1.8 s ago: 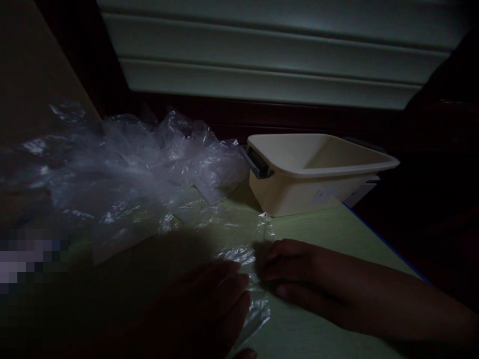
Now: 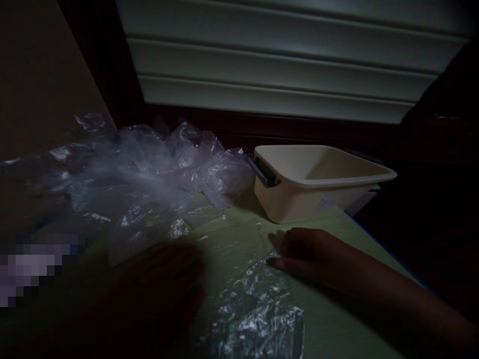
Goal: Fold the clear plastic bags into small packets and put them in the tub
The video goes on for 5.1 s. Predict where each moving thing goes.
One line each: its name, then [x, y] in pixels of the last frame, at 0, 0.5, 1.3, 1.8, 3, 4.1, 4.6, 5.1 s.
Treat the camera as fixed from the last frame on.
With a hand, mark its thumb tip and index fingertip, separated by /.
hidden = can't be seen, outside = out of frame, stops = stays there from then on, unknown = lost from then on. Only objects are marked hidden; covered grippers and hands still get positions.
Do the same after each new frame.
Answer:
clear plastic bag: [245, 291] [247, 294] [247, 301] [251, 301] [246, 306] [247, 309] [251, 308] [243, 319]
left hand: [196, 285]/[206, 269] [196, 263]/[207, 258] [200, 253]/[204, 236] [200, 251]/[201, 235] [196, 251]/[196, 254] [181, 270]/[202, 266] [185, 274]/[208, 269] [181, 272]/[206, 275]
right hand: [273, 261]/[287, 265] [266, 232]/[262, 224] [266, 238]/[269, 244] [270, 232]/[276, 236] [270, 247]/[272, 248] [281, 248]/[262, 247] [281, 245]/[261, 244] [239, 285]/[219, 264]

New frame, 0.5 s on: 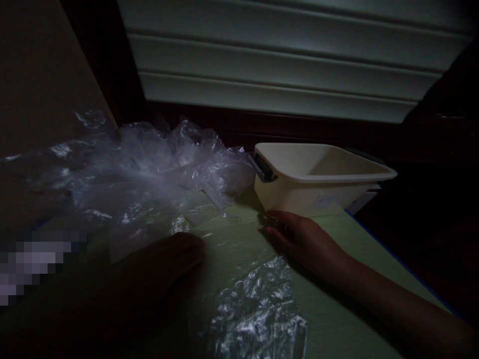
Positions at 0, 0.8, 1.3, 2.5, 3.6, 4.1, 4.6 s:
clear plastic bag: [247, 291] [247, 297] [251, 298] [246, 303] [247, 306] [251, 305] [243, 315]
left hand: [197, 260]/[207, 255] [200, 251]/[205, 234] [200, 248]/[201, 232] [196, 249]/[197, 252] [182, 267]/[202, 263] [185, 271]/[208, 266] [182, 269]/[207, 272]
right hand: [266, 230]/[262, 222] [266, 236]/[269, 242] [271, 230]/[276, 234] [270, 245]/[272, 246] [281, 246]/[262, 245] [281, 243]/[261, 242] [239, 282]/[220, 261]

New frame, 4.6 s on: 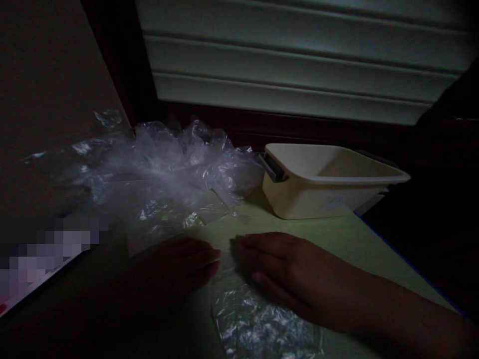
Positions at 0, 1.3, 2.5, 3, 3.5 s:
clear plastic bag: [258, 309] [258, 303] [244, 289] [242, 292] [247, 296]
left hand: [199, 263]/[221, 267] [199, 260]/[217, 255] [211, 251]/[206, 259] [205, 248]/[208, 255] [199, 252]/[212, 263]
right hand: [254, 278]/[233, 258] [273, 244]/[278, 250] [272, 250]/[272, 250] [273, 251]/[274, 253] [283, 257]/[268, 262]

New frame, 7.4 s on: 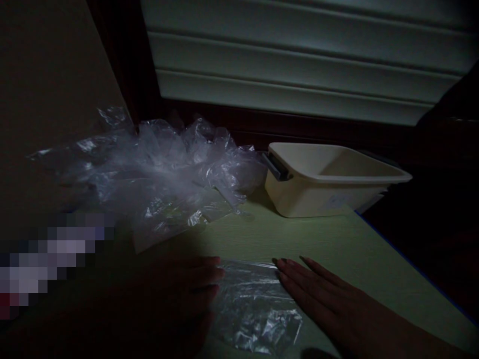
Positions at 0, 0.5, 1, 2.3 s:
clear plastic bag: [253, 304] [254, 305] [252, 302] [243, 267]
left hand: [207, 301]/[221, 298] [205, 300]/[222, 302] [213, 287]/[209, 302] [210, 264]/[210, 266]
right hand: outside/[281, 282] [287, 269]/[270, 258] [271, 277]/[280, 277] [267, 259]/[271, 252]

